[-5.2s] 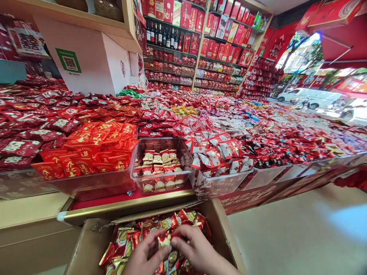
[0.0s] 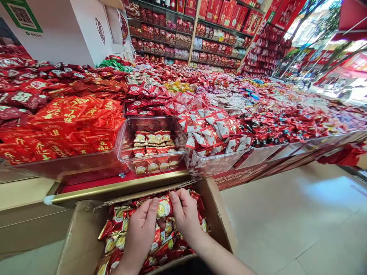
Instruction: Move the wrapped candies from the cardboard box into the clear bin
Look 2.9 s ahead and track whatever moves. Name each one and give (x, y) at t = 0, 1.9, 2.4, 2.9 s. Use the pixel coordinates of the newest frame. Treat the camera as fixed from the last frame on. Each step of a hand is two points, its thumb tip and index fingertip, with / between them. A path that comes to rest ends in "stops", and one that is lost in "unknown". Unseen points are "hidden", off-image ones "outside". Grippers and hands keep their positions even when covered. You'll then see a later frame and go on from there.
red and gold wrapped candy: (164, 207) (217, 172) hidden hidden
left hand: (161, 201)/(165, 204) (166, 146)/(168, 137) unknown
right hand: (172, 194)/(173, 206) (224, 184)/(226, 186) (151, 122)/(152, 122) (156, 135)/(160, 132)

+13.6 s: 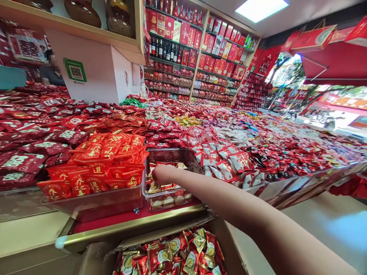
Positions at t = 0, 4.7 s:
right hand: (157, 182)/(156, 179) (165, 166)/(166, 163)

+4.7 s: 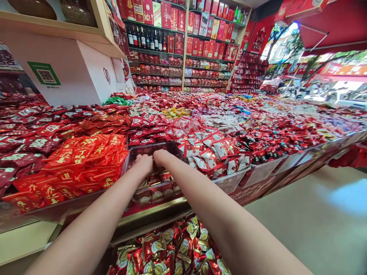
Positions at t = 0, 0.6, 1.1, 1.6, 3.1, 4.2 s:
left hand: (154, 166)/(152, 163) (159, 168)/(157, 165) (158, 168)/(157, 162) (156, 170)/(154, 163) (179, 254)/(174, 239) (172, 252)/(172, 245)

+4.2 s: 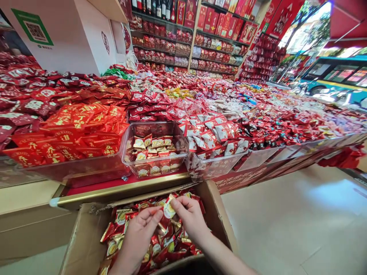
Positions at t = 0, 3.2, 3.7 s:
left hand: (164, 214)/(165, 210) (139, 233)/(145, 225) (148, 236)/(154, 221)
right hand: (171, 202)/(170, 214) (145, 175)/(136, 177) (162, 245)/(163, 243)

